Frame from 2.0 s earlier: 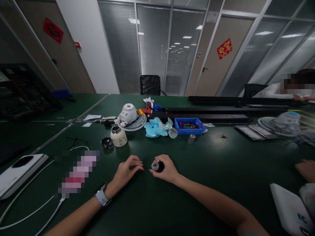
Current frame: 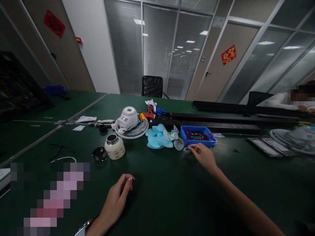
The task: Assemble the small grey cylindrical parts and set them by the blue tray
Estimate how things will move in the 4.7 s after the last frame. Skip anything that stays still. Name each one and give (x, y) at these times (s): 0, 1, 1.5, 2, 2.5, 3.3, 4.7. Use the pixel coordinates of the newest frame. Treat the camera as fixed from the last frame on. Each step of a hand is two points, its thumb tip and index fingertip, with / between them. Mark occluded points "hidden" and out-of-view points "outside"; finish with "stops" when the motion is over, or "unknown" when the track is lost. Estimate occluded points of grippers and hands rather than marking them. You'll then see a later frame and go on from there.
small grey cylinder: (201, 154) (200, 153) (201, 168) (159, 188) (159, 187) (204, 154) (205, 157)
left hand: (131, 180)/(135, 181) (133, 181)/(135, 183) (138, 186)/(138, 183) (160, 190)/(161, 182) (139, 194)/(139, 182) (129, 183)/(130, 199) (133, 181)/(130, 195)
right hand: (192, 147)/(190, 146) (193, 150)/(193, 144) (195, 172)/(196, 161) (154, 196)/(153, 187) (152, 199)/(150, 182) (200, 156)/(208, 144) (207, 151)/(206, 149)

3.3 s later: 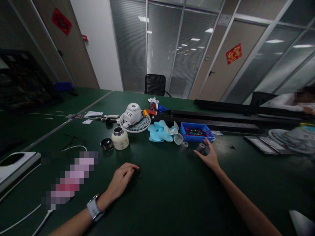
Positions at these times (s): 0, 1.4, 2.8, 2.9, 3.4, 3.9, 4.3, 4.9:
small grey cylinder: (184, 146) (184, 146) (150, 176) (146, 179) (156, 176) (190, 146) stops
tiny metal insert: (140, 175) (140, 175) (140, 175) (140, 175) (140, 175) (140, 175) (140, 175) (154, 163)
left hand: (133, 168)/(133, 181) (136, 167)/(134, 178) (144, 180)/(147, 172) (143, 180)/(147, 172) (139, 173)/(137, 164) (140, 175)/(141, 162) (135, 167)/(138, 163) (134, 165)/(136, 166)
right hand: (197, 150)/(205, 140) (204, 145)/(203, 144) (146, 190)/(145, 176) (141, 191)/(143, 181) (152, 186)/(148, 174) (185, 148)/(187, 144) (175, 160)/(175, 149) (156, 164)/(155, 161)

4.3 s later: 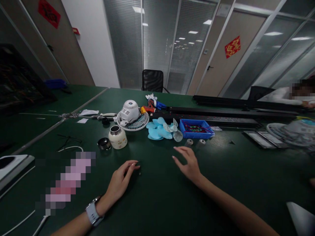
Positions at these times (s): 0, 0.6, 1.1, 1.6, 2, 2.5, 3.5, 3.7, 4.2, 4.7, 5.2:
small grey cylinder: (201, 144) (201, 144) (201, 144) (201, 144) (200, 148) (149, 174) (194, 155) (203, 145) stops
tiny metal insert: (140, 174) (154, 161) (189, 139) hidden hidden hidden hidden hidden (142, 175) (172, 154) (203, 141)
left hand: (134, 166)/(138, 162) (133, 165)/(135, 165) (132, 166)/(135, 166) (133, 166)/(136, 167) (137, 169)/(136, 167) (142, 178)/(143, 172) (142, 177)/(145, 173) (142, 176)/(145, 172) (133, 165)/(137, 164) (134, 167)/(137, 167) (134, 167)/(135, 164)
right hand: (175, 158)/(175, 146) (156, 162)/(154, 159) (190, 139)/(190, 138) (198, 139)/(203, 133) (197, 151)/(202, 141) (145, 185)/(144, 167) (191, 158)/(191, 150) (198, 145)/(201, 140) (160, 178)/(156, 166) (174, 156)/(172, 153) (205, 141)/(204, 140)

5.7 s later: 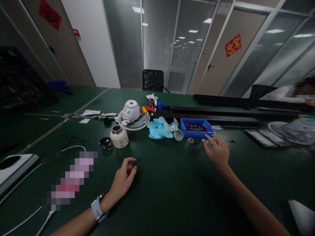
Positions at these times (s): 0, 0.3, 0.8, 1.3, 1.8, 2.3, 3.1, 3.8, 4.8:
small grey cylinder: (190, 142) (189, 142) (154, 174) (158, 173) (162, 172) (192, 141) stops
small grey cylinder: (204, 143) (204, 143) (204, 143) (204, 143) (204, 143) (204, 143) (204, 143) hidden (168, 172)
tiny metal insert: hidden hidden hidden hidden hidden hidden (149, 168) (191, 138) hidden
left hand: (135, 166)/(136, 161) (136, 166)/(136, 161) (150, 179)/(151, 171) (153, 179)/(152, 173) (143, 178)/(141, 164) (138, 170)/(142, 165) (132, 170)/(129, 180) (134, 171)/(131, 181) (150, 179)/(154, 168)
right hand: (203, 141)/(205, 134) (187, 144)/(187, 136) (153, 185)/(151, 172) (148, 188)/(146, 175) (159, 181)/(160, 170) (189, 142)/(192, 138) (151, 169)/(149, 165) (194, 139)/(193, 139) (163, 180)/(161, 167)

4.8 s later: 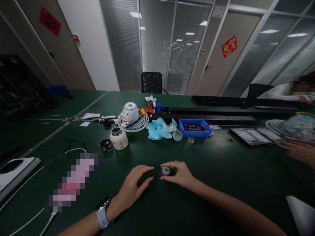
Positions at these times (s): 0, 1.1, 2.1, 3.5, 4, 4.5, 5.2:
small grey cylinder: (190, 142) (190, 142) (190, 142) (190, 142) (188, 145) (160, 171) (163, 171)
small grey cylinder: (166, 171) (188, 161) (204, 144) stops
left hand: (149, 179)/(153, 168) (141, 179)/(141, 163) (133, 165)/(134, 161) (134, 166)/(136, 165) (134, 167)/(136, 164) (159, 172)/(161, 165) (147, 176)/(147, 167)
right hand: (163, 180)/(160, 167) (185, 165)/(184, 158) (153, 185)/(149, 171) (197, 143)/(199, 135) (188, 146)/(188, 142) (159, 177)/(158, 166) (160, 178)/(163, 171)

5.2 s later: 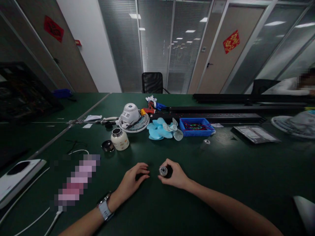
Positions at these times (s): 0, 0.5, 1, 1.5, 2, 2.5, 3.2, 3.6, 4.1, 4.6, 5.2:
small grey cylinder: (163, 171) (189, 142) stops
small grey cylinder: (206, 144) (206, 144) (206, 144) (206, 144) (206, 144) (206, 144) (170, 167) (149, 174) (175, 166) (202, 143) (203, 143)
left hand: (147, 177)/(147, 168) (144, 169)/(145, 162) (137, 164)/(140, 163) (138, 165)/(140, 164) (139, 166)/(141, 164) (139, 166)/(141, 164) (149, 177)/(151, 167) (148, 174)/(145, 171) (144, 173)/(144, 163) (143, 173)/(143, 162) (135, 163)/(137, 162)
right hand: (160, 179)/(163, 171) (185, 143)/(190, 138) (146, 180)/(144, 173) (188, 140)/(185, 139) (193, 139)/(188, 138) (202, 142)/(203, 134) (171, 175)/(170, 164) (148, 184)/(149, 174) (175, 173)/(173, 163) (199, 147)/(204, 138) (142, 178)/(141, 169)

